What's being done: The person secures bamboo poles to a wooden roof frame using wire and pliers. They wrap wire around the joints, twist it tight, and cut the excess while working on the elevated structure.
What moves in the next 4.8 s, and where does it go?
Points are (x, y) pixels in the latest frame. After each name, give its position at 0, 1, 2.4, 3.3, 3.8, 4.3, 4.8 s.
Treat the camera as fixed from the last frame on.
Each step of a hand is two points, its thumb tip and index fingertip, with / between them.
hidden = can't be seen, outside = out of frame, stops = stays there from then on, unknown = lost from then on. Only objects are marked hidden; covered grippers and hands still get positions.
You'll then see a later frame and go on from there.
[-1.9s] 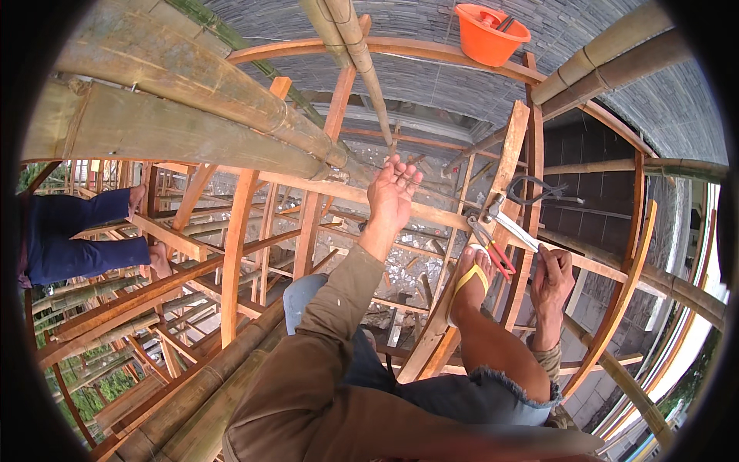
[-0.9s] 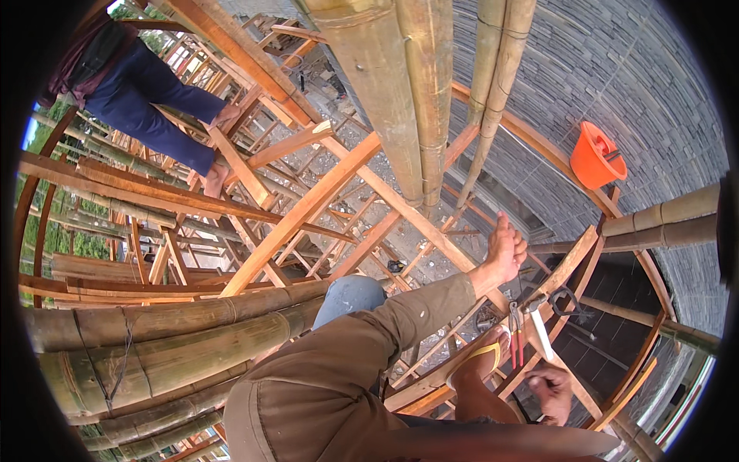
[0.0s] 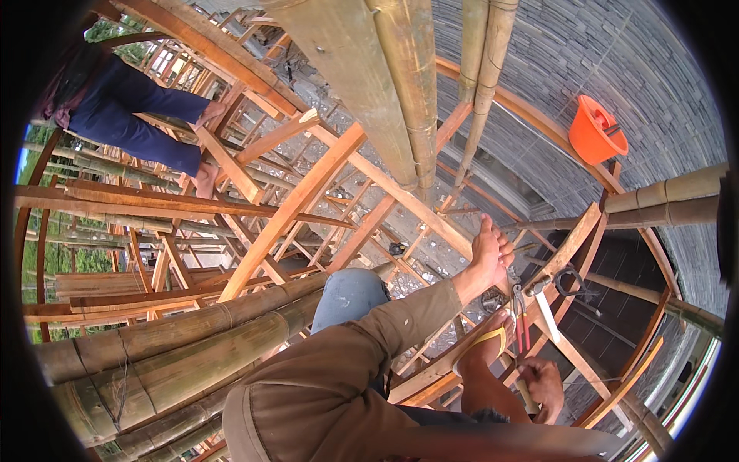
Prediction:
thin tie wire: (508, 329) (494, 314) (590, 281) (510, 295) (492, 303) (509, 314) (525, 317)
left hand: (482, 214)/(492, 239) (437, 201)/(452, 219) (546, 258)/(560, 284) (462, 188)/(481, 204) (437, 204)/(450, 223) (459, 239)/(474, 258) (476, 246)/(485, 268)
right hand: (533, 366)/(531, 365) (536, 373)/(533, 370) (631, 313)/(635, 287) (545, 362)/(543, 360) (531, 366)/(527, 365) (544, 336)/(542, 331) (545, 351)/(543, 348)

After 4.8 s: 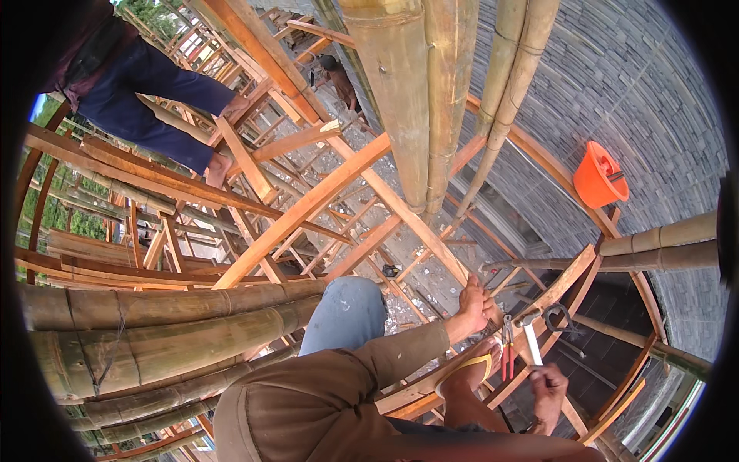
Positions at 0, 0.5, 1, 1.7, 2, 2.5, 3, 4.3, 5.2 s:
thin tie wire: (514, 343) (506, 333) (498, 324) (471, 334) (451, 321) (458, 318) (478, 313) (498, 327) (472, 282)
left hand: (474, 272)/(481, 293) (470, 266)/(475, 289) (442, 247)/(452, 268) (403, 238)/(416, 256) (370, 215)/(381, 233) (375, 224)/(381, 243) (397, 231)/(407, 243) (420, 252)/(431, 252) (436, 204)/(451, 208)
right hand: (529, 377)/(528, 374) (547, 368)/(548, 362) (545, 361)/(547, 358) (520, 392)/(518, 390) (510, 399)/(508, 395) (517, 388)/(516, 382) (560, 359)/(559, 354) (580, 355)/(596, 348) (484, 357)/(484, 337)

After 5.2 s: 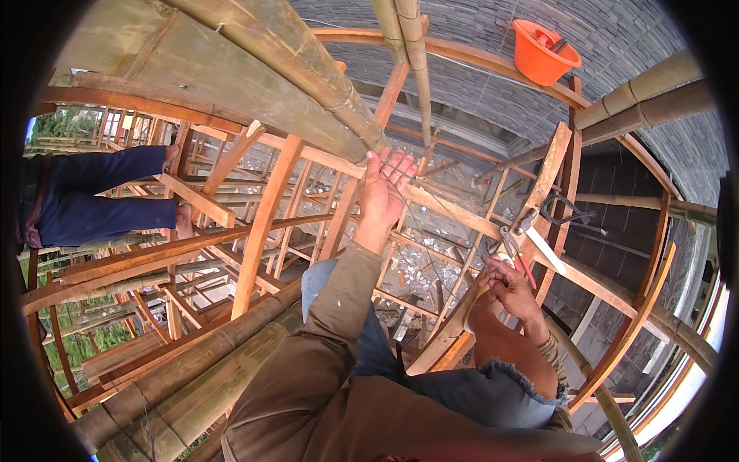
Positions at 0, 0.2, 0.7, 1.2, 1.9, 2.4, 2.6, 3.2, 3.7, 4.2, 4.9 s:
thin tie wire: (445, 213) (444, 217) (433, 242) (424, 253) (422, 244) (433, 228) (426, 241) (428, 219) (447, 72) (338, 82) (324, 148)
left hand: (368, 153)/(389, 149) (362, 155)/(382, 150) (348, 173)/(368, 168) (334, 185)/(352, 182) (329, 186)/(349, 192) (341, 196)/(355, 202) (334, 188)/(352, 199) (336, 175)/(358, 180) (283, 116)/(260, 92) (276, 107)/(277, 98) (289, 147)/(306, 142)
right hand: (493, 282)/(485, 261) (496, 270)/(490, 265) (500, 272)/(493, 270) (482, 284)/(477, 279) (472, 283)/(464, 274) (494, 242)/(490, 248) (472, 270)/(473, 269) (503, 251)/(496, 252) (495, 93)/(490, 91) (396, 67)/(392, 71) (333, 127)/(337, 125)

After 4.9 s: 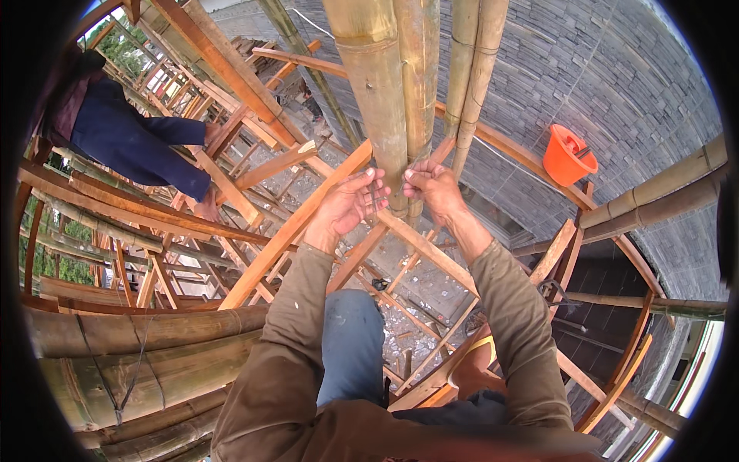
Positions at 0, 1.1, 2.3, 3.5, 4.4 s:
red-handled pliers: hidden hidden hidden (496, 333) (427, 231)
thin tie wire: (394, 185) (391, 176) (395, 171) stops
left hand: (368, 173)/(380, 174) (388, 171)/(388, 182) (391, 169)/(380, 174) (356, 150)/(356, 144) (366, 169)/(363, 161)
right hand: (406, 171)/(408, 171) (392, 183)/(396, 185) (386, 175)/(395, 187) (508, 357)/(516, 342) (442, 263)/(439, 249)

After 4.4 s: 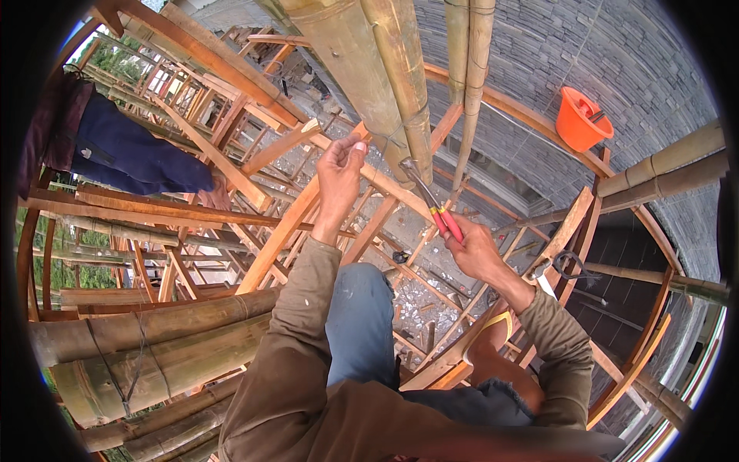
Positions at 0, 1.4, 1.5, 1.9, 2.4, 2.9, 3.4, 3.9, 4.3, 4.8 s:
red-handled pliers: (432, 203) (420, 193) (416, 196) (396, 201) (408, 191) (393, 200) (416, 187) (397, 194) (403, 192) (421, 185)
left hand: (360, 142)/(358, 135) (408, 105)/(395, 84) (409, 104)/(397, 84) (409, 108)/(395, 84) (405, 106)/(396, 89) stops
right hand: (448, 236)/(445, 222) (421, 211)/(422, 204) (409, 220)/(413, 213) (389, 232)/(391, 207) (414, 228)/(433, 204) (400, 214)/(381, 215) (429, 228)/(442, 196) (389, 221)/(382, 227) (394, 232)/(421, 212) (426, 219)/(448, 204)

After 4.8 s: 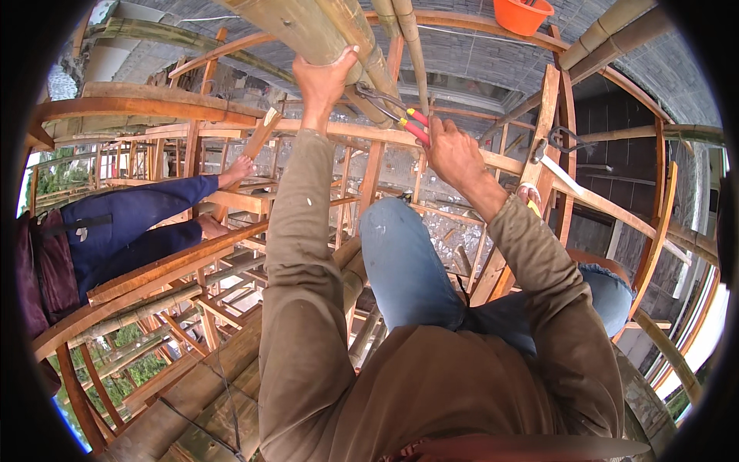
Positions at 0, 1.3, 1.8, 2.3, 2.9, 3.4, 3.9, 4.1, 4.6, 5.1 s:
red-handled pliers: (402, 115) (403, 119) (387, 138) (396, 126) (391, 131) (398, 125) (395, 129) (393, 131) (401, 130) (400, 129)
left hand: (354, 47)/(339, 41) (356, 52)/(338, 43) (357, 52)/(339, 44) (356, 50)/(340, 42) (354, 51)/(337, 43) (354, 52)/(335, 44) (356, 52)/(336, 43) (355, 51)/(336, 42) (356, 53)/(338, 43) (341, 42)/(291, 23)
right hand: (420, 143)/(434, 122) (419, 149)/(435, 129) (412, 143)/(392, 170) (409, 144)/(413, 146) (409, 148)/(402, 152) (410, 148)/(409, 140) (411, 154)/(398, 148) (409, 155)/(394, 144) (416, 156)/(406, 137) (413, 153)/(403, 132)

